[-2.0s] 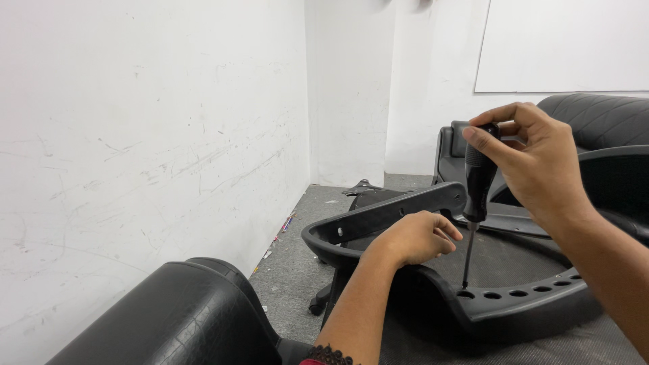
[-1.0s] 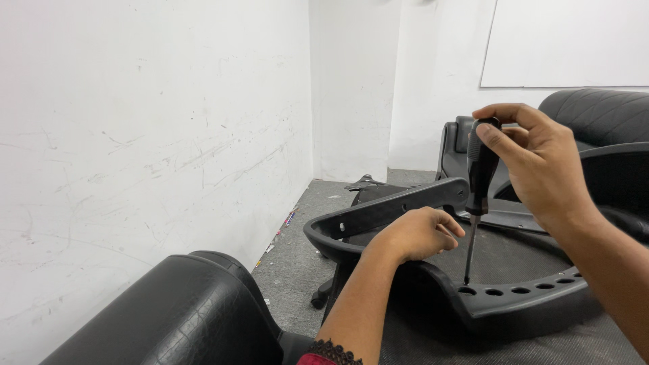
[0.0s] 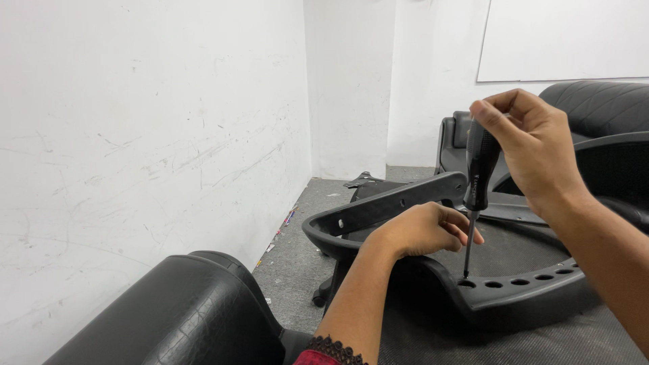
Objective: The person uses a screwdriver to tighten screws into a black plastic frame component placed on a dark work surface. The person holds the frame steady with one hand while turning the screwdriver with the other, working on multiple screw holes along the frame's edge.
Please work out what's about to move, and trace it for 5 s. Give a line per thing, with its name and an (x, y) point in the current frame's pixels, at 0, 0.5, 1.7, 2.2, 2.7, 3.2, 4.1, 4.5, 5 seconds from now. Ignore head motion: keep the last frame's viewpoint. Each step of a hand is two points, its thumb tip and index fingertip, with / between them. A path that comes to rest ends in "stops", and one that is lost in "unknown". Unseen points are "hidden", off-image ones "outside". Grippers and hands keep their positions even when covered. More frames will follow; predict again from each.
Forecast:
left hand: (456, 250)/(477, 243) (463, 246)/(474, 242) (465, 245)/(469, 239) (460, 244)/(468, 236) (456, 244)/(465, 234) (459, 244)/(468, 235) (462, 243)/(466, 234) (463, 252)/(474, 247) (462, 251)/(471, 245)
right hand: (479, 109)/(472, 114) (479, 112)/(463, 113) (468, 118)/(464, 112) (462, 128)/(467, 121) (479, 126)/(474, 118) (472, 123)/(468, 117) (472, 122)/(467, 114) (457, 129)/(469, 125) (491, 116)/(479, 113)

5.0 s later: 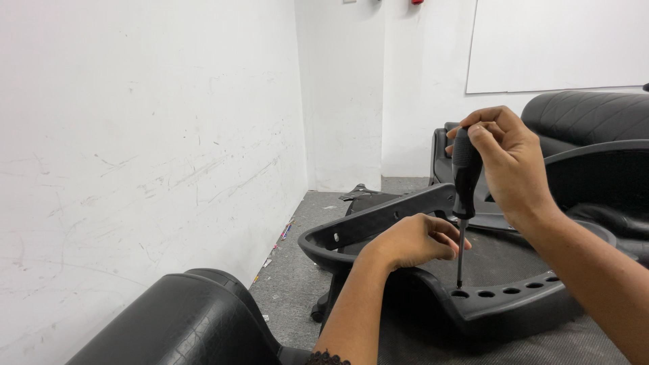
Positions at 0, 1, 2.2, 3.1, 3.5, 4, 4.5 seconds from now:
black-handled screwdriver: (464, 197) (454, 199) (471, 195) (477, 192) (479, 193) (488, 193) (477, 193)
left hand: (453, 259)/(462, 253) (463, 240)/(465, 230) (442, 284)/(449, 270) (444, 282)/(458, 271) (445, 281)/(454, 269) (444, 283)/(455, 265) (443, 283)/(458, 272)
right hand: (473, 128)/(462, 126) (438, 145)/(449, 134) (457, 183)/(478, 124) (469, 175)/(491, 118) (472, 172)/(496, 119) (479, 175)/(512, 121) (469, 171)/(490, 117)

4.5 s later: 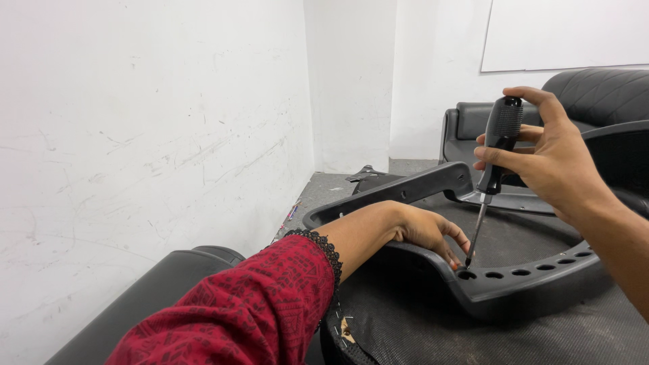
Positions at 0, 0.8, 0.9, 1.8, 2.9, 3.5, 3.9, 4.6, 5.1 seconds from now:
black-handled screwdriver: (492, 174) (473, 175) (474, 174) (478, 175) (482, 174) (482, 173) (481, 173) (485, 173) (498, 166)
right hand: (485, 152)/(510, 94) (460, 163)/(489, 92) (462, 162)/(484, 95) (457, 140)/(500, 97) (474, 117)/(489, 95) (473, 121)/(490, 98) (485, 118)/(491, 93) (488, 119)/(515, 87) (510, 109)/(540, 84)

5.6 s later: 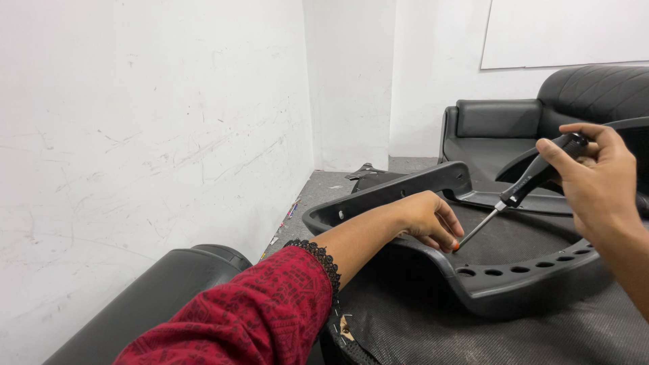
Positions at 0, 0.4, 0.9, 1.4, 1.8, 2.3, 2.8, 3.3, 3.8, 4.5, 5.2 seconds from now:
black-handled screwdriver: (520, 189) (515, 225) (483, 250) stops
small silver screw: (455, 249) (458, 242) (460, 241) (467, 239) (494, 226) (549, 234) (588, 244) (595, 231) (584, 217) (630, 247) hidden
left hand: (453, 246)/(458, 237) (457, 242)/(456, 238) (460, 241)/(457, 235) (461, 239)/(456, 222) (455, 255)/(459, 238) (519, 248)/(522, 223) (582, 247)/(574, 233) (574, 232)/(575, 204) (540, 221)/(531, 194) (543, 235)/(530, 200) (545, 240)/(535, 209)
right hand: (542, 147)/(562, 132) (532, 213)/(538, 196) (478, 245)/(471, 228) (464, 244)/(462, 237) (497, 230)/(502, 226) (555, 237)/(556, 230) (598, 249)/(601, 242) (600, 238)/(597, 230) (582, 223)/(585, 219) (628, 251)/(638, 250) (613, 245)/(632, 238)

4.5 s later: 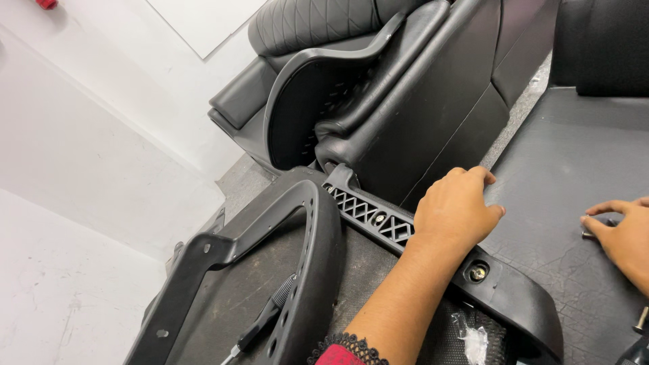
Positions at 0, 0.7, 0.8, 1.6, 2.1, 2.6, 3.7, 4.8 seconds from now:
black-handled screwdriver: (253, 332) (253, 332) (253, 332) (253, 332) (253, 332) (448, 238) (436, 223) (454, 185)
black plastic frame with holes: (304, 314) (304, 314) (304, 314) (304, 314) (304, 314) (304, 314) (394, 259) (466, 258)
left hand: (502, 214)/(489, 180) (505, 218)/(495, 188) (505, 220)/(495, 190) (493, 212)/(490, 190) (425, 222)/(417, 200) (376, 217)/(382, 213) (510, 307)/(464, 268) (500, 287)/(446, 262)
right hand: (584, 220)/(593, 217) (570, 215)/(587, 208) (559, 208)/(575, 198) (494, 185)/(490, 171) (435, 206)/(443, 199) (465, 250)/(463, 233) (451, 234)/(455, 220) (479, 185)/(480, 176)

